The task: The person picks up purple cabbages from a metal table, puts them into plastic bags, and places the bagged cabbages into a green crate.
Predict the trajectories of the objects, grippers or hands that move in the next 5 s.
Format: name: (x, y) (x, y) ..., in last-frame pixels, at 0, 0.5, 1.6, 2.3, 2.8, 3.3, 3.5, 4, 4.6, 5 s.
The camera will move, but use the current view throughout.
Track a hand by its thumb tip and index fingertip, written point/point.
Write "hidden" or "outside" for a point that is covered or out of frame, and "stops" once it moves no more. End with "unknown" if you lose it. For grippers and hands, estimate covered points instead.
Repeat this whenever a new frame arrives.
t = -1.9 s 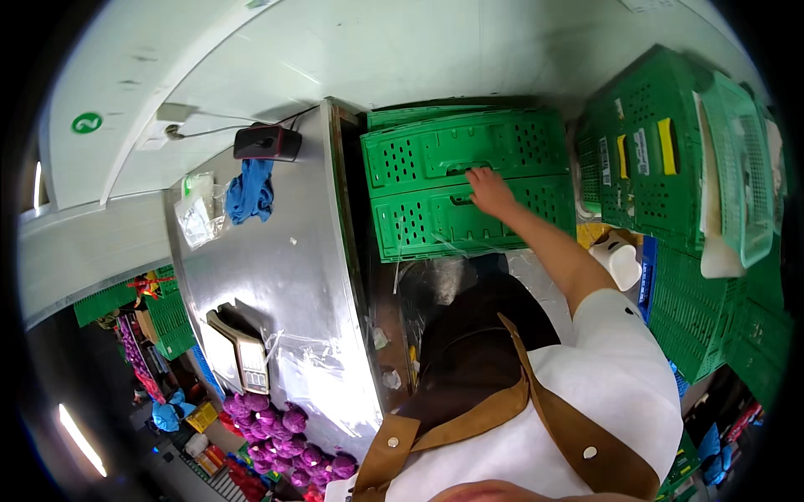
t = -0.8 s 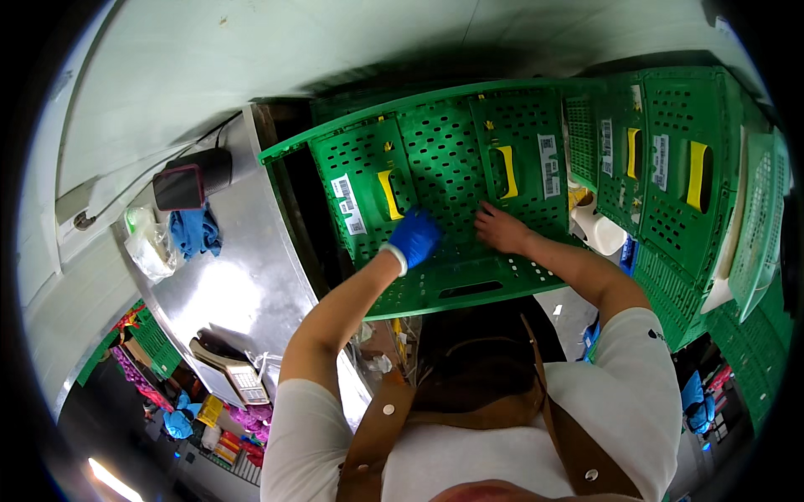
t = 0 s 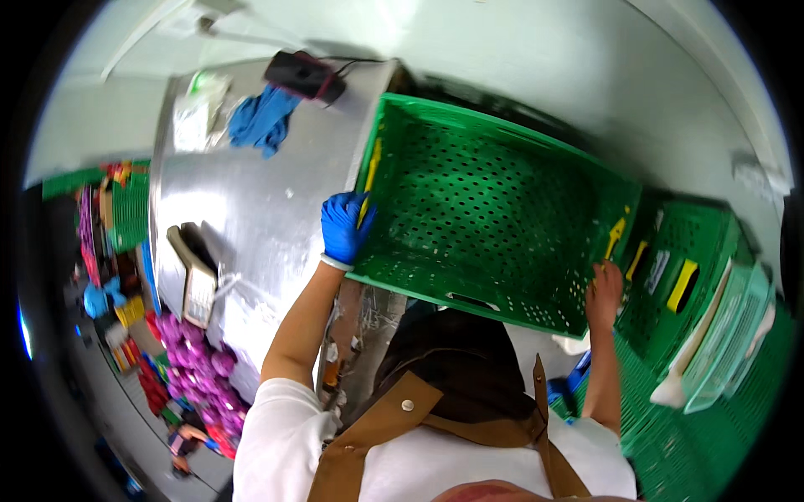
green folding crate: (487, 213) (492, 214) (308, 192) (269, 256) stops
purple cabbage: hidden hidden (242, 415) (242, 415) (244, 416) (249, 411) (251, 405) (245, 402) (271, 389) (287, 385)
clear plastic bag: hidden hidden (287, 344) (273, 381) (275, 374) (278, 370) (278, 375) (279, 369) (258, 392) (272, 392)
left hand: (377, 207)/(368, 193) (345, 269)/(338, 250) (303, 366)/(301, 364) (287, 383)/(285, 379) (286, 385)/(283, 379) (291, 382)/(285, 375) (289, 386)/(284, 378) (289, 377)/(283, 371) (282, 398)/(259, 395) (295, 401)/(271, 394)
right hand: (594, 284)/(598, 266) (632, 251)/(633, 241) (400, 279)/(406, 258) (274, 405)/(271, 400) (251, 416)/(238, 419) (253, 413)/(243, 416) (256, 409)/(244, 409) (246, 410)/(235, 403) (256, 401)/(257, 385) (284, 393)/(272, 375)

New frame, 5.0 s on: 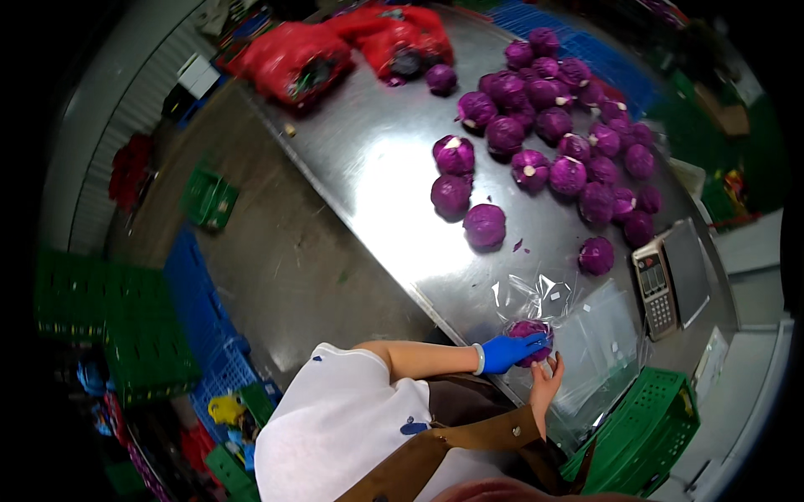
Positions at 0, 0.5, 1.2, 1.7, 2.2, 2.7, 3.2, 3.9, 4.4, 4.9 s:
purple cabbage: (530, 343) (519, 321) (497, 344) (497, 344) (499, 343) (497, 341) (498, 340) (661, 428) (652, 392) hidden
clear plastic bag: (534, 314) (515, 343) (486, 362) (479, 363) (495, 350) (490, 339) (498, 338) (666, 422) (652, 390) hidden
left hand: (515, 359)/(547, 342) (485, 349)/(504, 351) (444, 372)/(448, 348) (420, 364)/(430, 340) (452, 352)/(460, 351) (462, 313)/(466, 329) (488, 327)/(506, 313) (611, 379)/(615, 373) (525, 341)/(526, 336) (539, 353)/(542, 351)
right hand: (537, 361)/(560, 353) (530, 383)/(533, 394) (438, 404)/(447, 399) (517, 480)/(521, 472) (518, 381)/(513, 383) (502, 369)/(508, 358) (494, 358)/(515, 322) (667, 448)/(667, 417) (653, 402)/(641, 393) (603, 396)/(610, 384)

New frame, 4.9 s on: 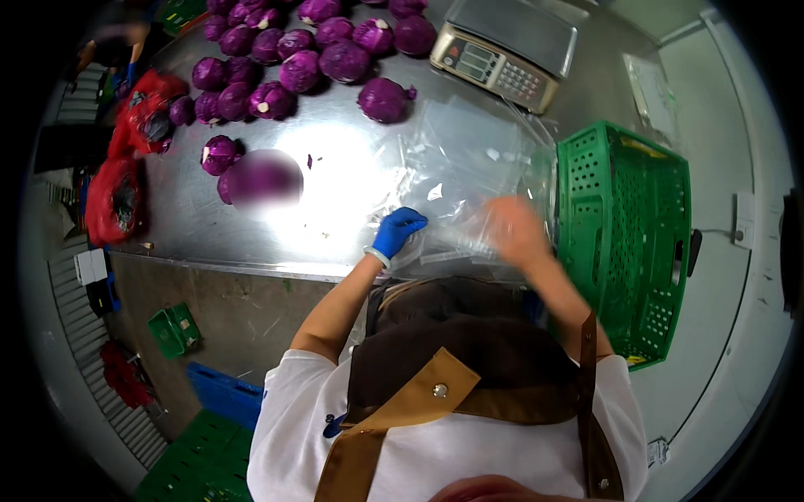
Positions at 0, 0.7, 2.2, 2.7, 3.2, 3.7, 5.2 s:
purple cabbage: (343, 60) (360, 63) (429, 223) (380, 217) (389, 228) stops
clear plastic bag: (446, 220) (429, 197) (409, 200) (364, 215) (381, 269) (390, 281) (395, 286)
left hand: (420, 225)/(422, 221) (401, 225)/(409, 211) (396, 249)/(407, 219) (348, 249)/(361, 218) (348, 304)/(336, 287) (364, 321)/(353, 297) (348, 334)/(352, 311)
right hand: (504, 222)/(500, 205) (369, 83)/(356, 50) (413, 225)/(430, 216) (400, 233)/(411, 238) (425, 312)/(436, 315) (380, 348)/(379, 341) (502, 360)/(499, 356)

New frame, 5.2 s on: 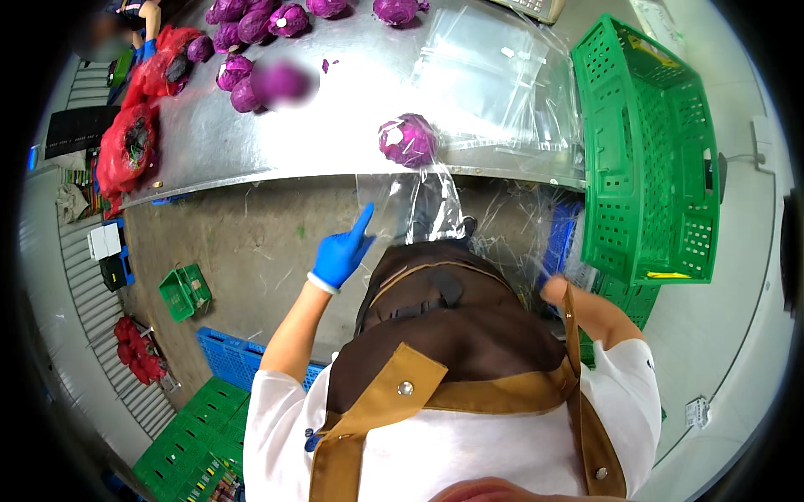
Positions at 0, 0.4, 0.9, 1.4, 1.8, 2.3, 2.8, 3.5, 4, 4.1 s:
purple cabbage: (407, 139) (407, 139) (413, 150) (413, 156) (429, 118) (661, 98) (628, 94) (641, 76) stops
clear plastic bag: (411, 178) (414, 177) (409, 152) (401, 153) (429, 114) (664, 87) (628, 94) (641, 77) stops
clear plastic bag: hidden hidden hidden hidden hidden hidden hidden (465, 76) (424, 86) (411, 79)
left hand: (358, 235)/(363, 203) (368, 211)/(386, 193) (355, 137)/(374, 150) (369, 131)/(366, 110) (401, 97)/(402, 108) (482, 84)/(482, 75) (444, 114)/(446, 94) (445, 100)/(439, 98) (392, 81)/(389, 78) (397, 84)/(398, 75)
right hand: (534, 282)/(531, 279) (453, 198)/(445, 186) (468, 136)/(468, 140) (413, 169)/(402, 127) (468, 85)/(451, 96) (691, 112)/(669, 89) (651, 100)/(645, 109) (472, 116)/(471, 99) (457, 75)/(465, 61) (396, 9)/outside

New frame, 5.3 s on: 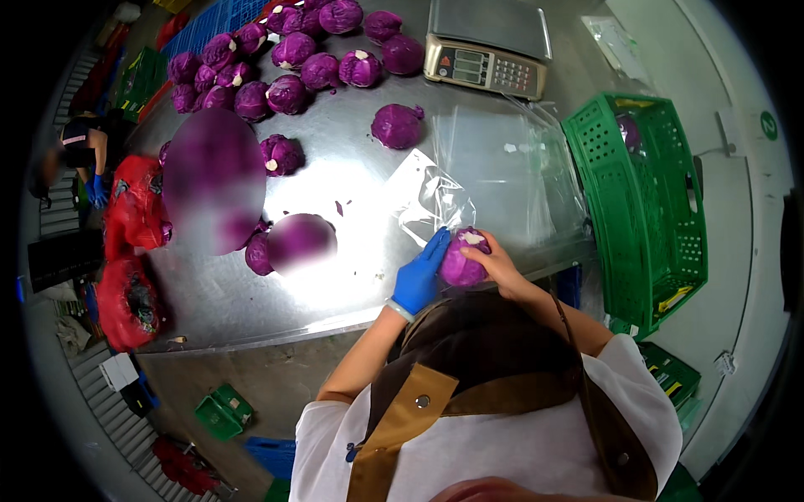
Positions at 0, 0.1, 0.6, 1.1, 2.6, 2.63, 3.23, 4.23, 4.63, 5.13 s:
purple cabbage: (464, 256) (462, 263) (422, 247) (414, 258) (414, 258) (414, 258) (414, 258) (437, 279) (446, 244) (659, 143)
clear plastic bag: (430, 201) (447, 222) (433, 249) (443, 285) (435, 314) (436, 317) (450, 312) (431, 290) (459, 245) (662, 137)
left hand: (439, 272)/(449, 235) (445, 277)/(451, 240) (441, 289)/(460, 260) (414, 319)/(391, 301) (432, 350)/(419, 328) (434, 354)/(420, 331) (440, 348)/(433, 327) (412, 283)/(404, 266) (439, 247)/(434, 244) (507, 223)/(506, 211)
right hand: (466, 250)/(471, 234) (470, 253)/(473, 246) (439, 243)/(465, 217) (487, 297)/(499, 295) (599, 380)/(600, 374) (631, 363)/(628, 360) (481, 303)/(463, 297) (447, 301)/(417, 272) (486, 229)/(464, 226) (684, 156)/(669, 144)

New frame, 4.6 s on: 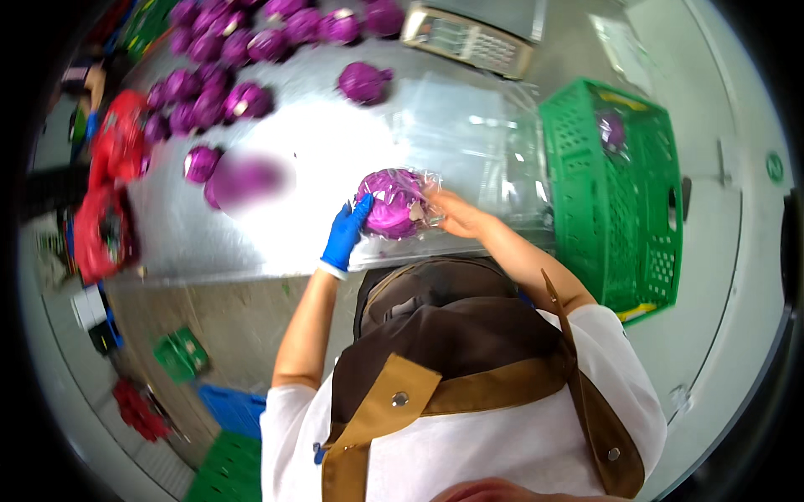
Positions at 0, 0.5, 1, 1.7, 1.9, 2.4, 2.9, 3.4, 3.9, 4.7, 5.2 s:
purple cabbage: (392, 203) (647, 145) (627, 141) (635, 134) stops
purple cabbage: (253, 177) (253, 177) (253, 177) (253, 177) (253, 177) (254, 188) (354, 210) (397, 227) (374, 248) stops
clear plastic bag: (398, 203) (653, 139) (627, 141) (635, 136) stops
clear plastic bag: hidden hidden hidden (468, 171) (409, 170) (403, 199) (385, 186) (382, 195) (372, 235) (391, 267) (386, 279)
left hand: (374, 200)/(374, 199) (452, 189)/(455, 178) (420, 187)/(419, 179) (434, 172)/(437, 163) (418, 197)/(426, 189) (395, 219)/(405, 200) (373, 215)/(381, 192) (380, 238)/(383, 202) (368, 257)/(370, 233) (361, 299)/(346, 276) (347, 314)/(333, 286)
right hand: (422, 188)/(407, 185) (670, 163)/(656, 148) (647, 148)/(629, 152) (466, 209)/(453, 199) (438, 221)/(430, 213) (265, 205)/(239, 180) (351, 164)/(326, 190) (407, 209)/(407, 212) (411, 225)/(422, 225) (376, 327)/(374, 316) (531, 340)/(527, 337)

